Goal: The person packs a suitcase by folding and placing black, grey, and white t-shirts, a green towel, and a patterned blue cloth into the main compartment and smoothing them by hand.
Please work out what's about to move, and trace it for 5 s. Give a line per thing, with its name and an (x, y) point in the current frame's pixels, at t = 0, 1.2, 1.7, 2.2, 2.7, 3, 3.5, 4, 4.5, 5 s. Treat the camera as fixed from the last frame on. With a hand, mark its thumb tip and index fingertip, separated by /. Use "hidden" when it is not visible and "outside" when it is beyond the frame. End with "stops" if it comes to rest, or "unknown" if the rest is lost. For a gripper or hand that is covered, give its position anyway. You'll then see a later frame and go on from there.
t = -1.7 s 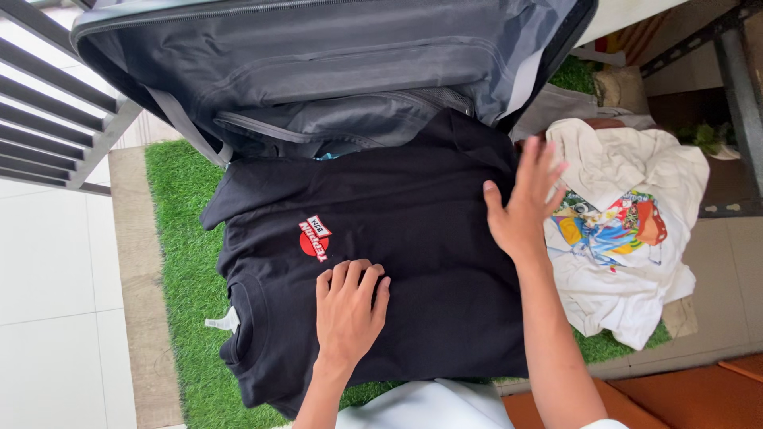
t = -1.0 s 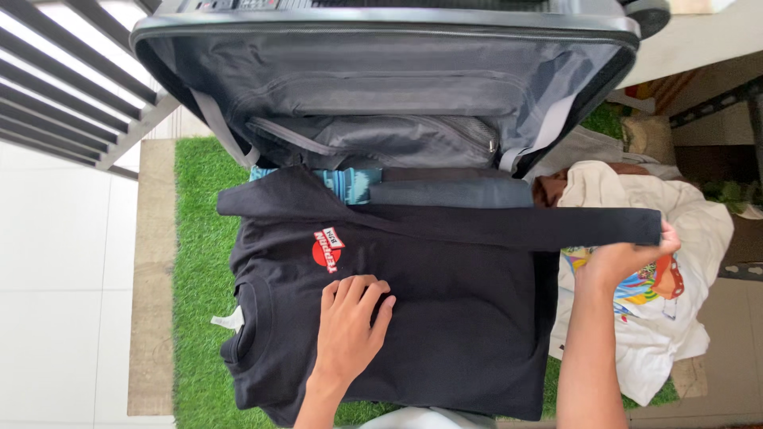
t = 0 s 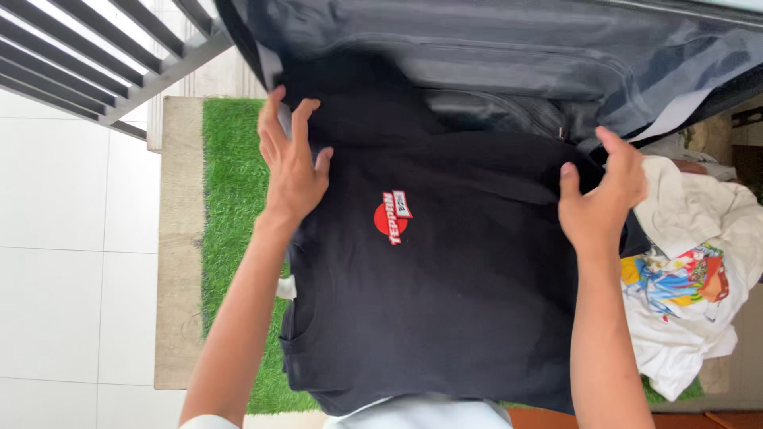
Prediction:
black t-shirt with red logo: (435, 256) (429, 294) (423, 306) (440, 287) (444, 252) (430, 237) (438, 264) (440, 278) (442, 290) (429, 261)
left hand: (324, 154)/(309, 108) (296, 368)/(298, 360) (287, 324)/(329, 320) (291, 343)/(326, 340) (332, 366)/(349, 380) (361, 405)/outside (416, 376)/(426, 369) (409, 407)/(429, 382) (408, 398)/(406, 379) (391, 398)/(391, 395)
right hand: (570, 173)/(593, 149) (320, 400)/(317, 382) (264, 424)/(262, 417) outside/(261, 425) (428, 380)/(421, 376) (460, 378)/(455, 374) (474, 396)/(466, 381) (484, 400)/(479, 397) (591, 396)/(578, 355) (580, 408)/(580, 398)

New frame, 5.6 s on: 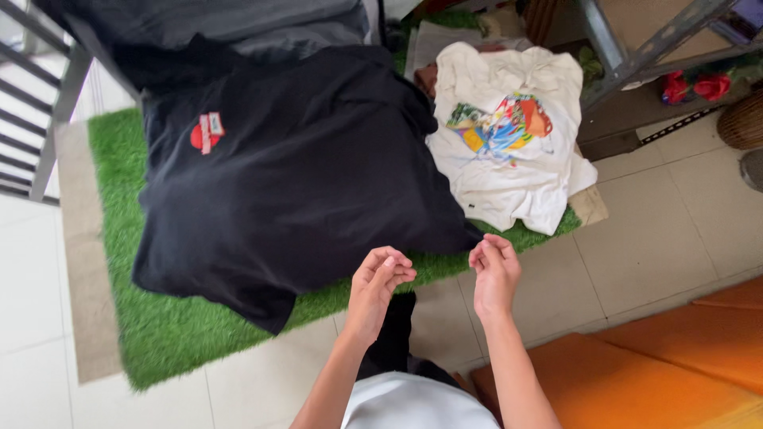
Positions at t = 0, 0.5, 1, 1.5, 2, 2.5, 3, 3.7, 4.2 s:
black t-shirt with red logo: (292, 173) (287, 184) (291, 179) (284, 184) (282, 187) (296, 175) (296, 175) (303, 182) (302, 186)
left hand: (391, 257)/(400, 258) (422, 168)/(415, 152) (421, 157)/(427, 149) (433, 166)/(441, 164) (439, 189)/(437, 191) (379, 236)/(392, 247) (299, 291)/(313, 282) (267, 301)/(290, 282) (227, 323)/(244, 298)
right hand: (486, 244)/(487, 238) (438, 165)/(454, 136) (445, 68)/(446, 61) (390, 94)/(388, 87) (400, 117)/(400, 96) (408, 217)/(404, 215) (367, 286)/(359, 273) (365, 269)/(357, 270) (403, 260)/(398, 242)

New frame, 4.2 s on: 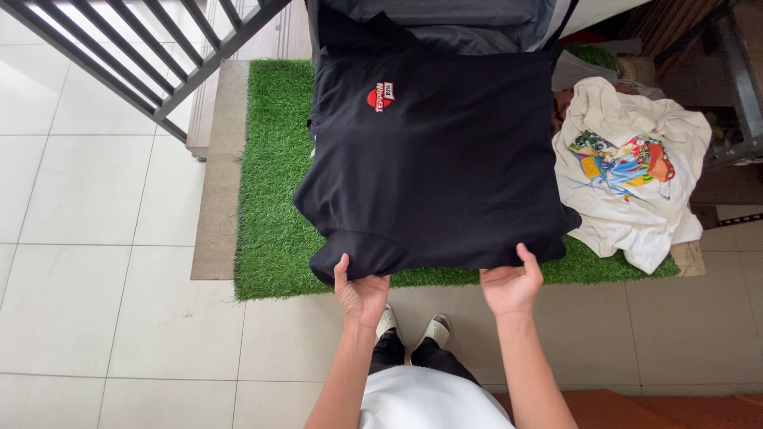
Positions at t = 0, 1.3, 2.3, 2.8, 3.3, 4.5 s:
black t-shirt with red logo: (435, 157) (441, 116) (416, 125) (414, 129) (423, 135) (421, 126)
left hand: (346, 257)/(356, 243) (303, 99)/(301, 90) (292, 165)/(292, 170) (291, 166)/(282, 159) (314, 114)/(311, 120) (318, 75)/(317, 76)
right hand: (519, 246)/(511, 231) (629, 140)/(602, 134) (485, 135)/(491, 115) (397, 121)/(404, 109) (381, 100)/(391, 97) (397, 67)/(403, 54)

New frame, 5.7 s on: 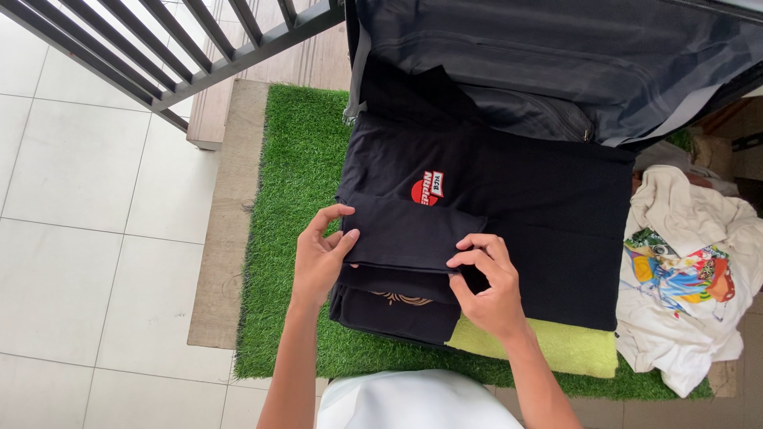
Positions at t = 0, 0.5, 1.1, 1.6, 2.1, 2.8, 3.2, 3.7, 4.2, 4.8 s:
black t-shirt with red logo: (483, 220) (492, 223) (464, 213) (475, 226) (473, 223) (492, 235) (490, 237) (517, 245) (474, 231) (473, 232)
left hand: (359, 236)/(353, 215) (439, 255)/(449, 250) (541, 266)/(539, 249) (545, 159)/(540, 153) (521, 138)/(517, 135) (538, 235)/(545, 227) (559, 248)/(570, 241) (596, 243)/(604, 239) (576, 256)/(584, 252) (578, 275)/(584, 269)
right hand: (452, 274)/(453, 266) (503, 283)/(509, 261) (594, 282)/(590, 278) (616, 198)/(613, 184) (605, 172)/(609, 163) (628, 267)/(637, 258) (617, 288)/(620, 280) (560, 263)/(563, 250) (602, 246)/(607, 239) (583, 293)/(577, 296)

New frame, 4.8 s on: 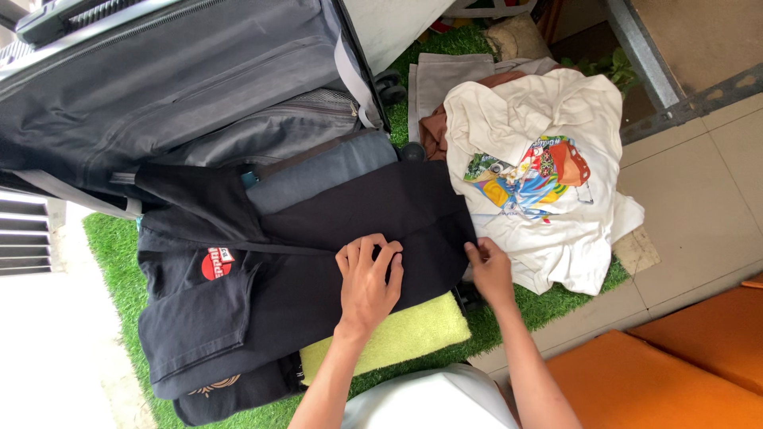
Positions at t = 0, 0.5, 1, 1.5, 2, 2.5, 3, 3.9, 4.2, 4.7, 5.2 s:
black t-shirt with red logo: (308, 260) (309, 263) (307, 264) (310, 269) (295, 276) (272, 276) (216, 316) (194, 325) (185, 334) (154, 359) (179, 348)
left hand: (397, 256)/(398, 247) (399, 257)/(400, 248) (397, 256)/(398, 247) (395, 260)/(396, 253) (376, 263)/(378, 258) (176, 329)/(177, 320) (202, 333)/(197, 321) (148, 297)/(140, 290) (137, 310)/(128, 305) (131, 325)/(135, 320) (151, 364)/(150, 362)
right hand: (466, 245)/(468, 248) (520, 227)/(528, 220) (498, 254)/(502, 257) (502, 244)/(521, 236) (506, 233)/(517, 223) (278, 215)/(281, 191) (220, 243)/(218, 239) (219, 408)/(194, 400) (248, 376)/(227, 358) (216, 374)/(209, 369) (260, 370)/(255, 365)

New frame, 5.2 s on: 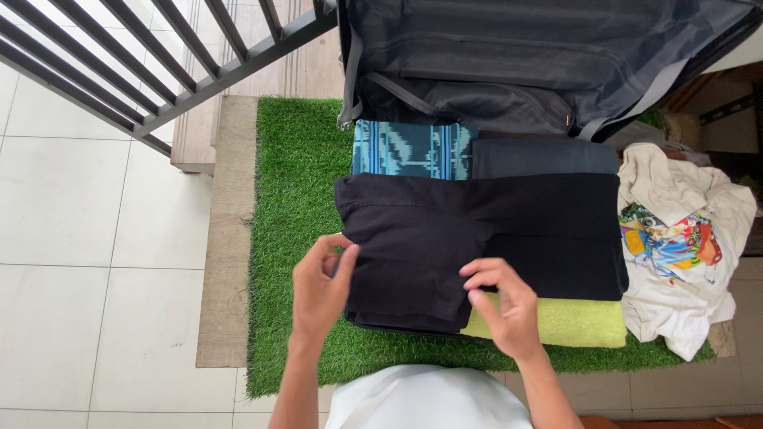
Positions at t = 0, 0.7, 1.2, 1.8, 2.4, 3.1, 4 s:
black t-shirt with red logo: (477, 238) (510, 238) (518, 236) (518, 231) (495, 236) (476, 234) (466, 239)
left hand: (356, 250)/(351, 249) (538, 228)/(559, 209) (544, 241)/(556, 230) (540, 272)/(547, 261) (351, 286)/(373, 267) (350, 223)/(356, 226) (348, 201)/(352, 204)
right hand: (469, 293)/(466, 287) (617, 237)/(563, 222) (638, 215)/(620, 201) (633, 270)/(656, 266) (470, 277)/(452, 273) (465, 225)/(466, 230) (380, 237)/(374, 202)

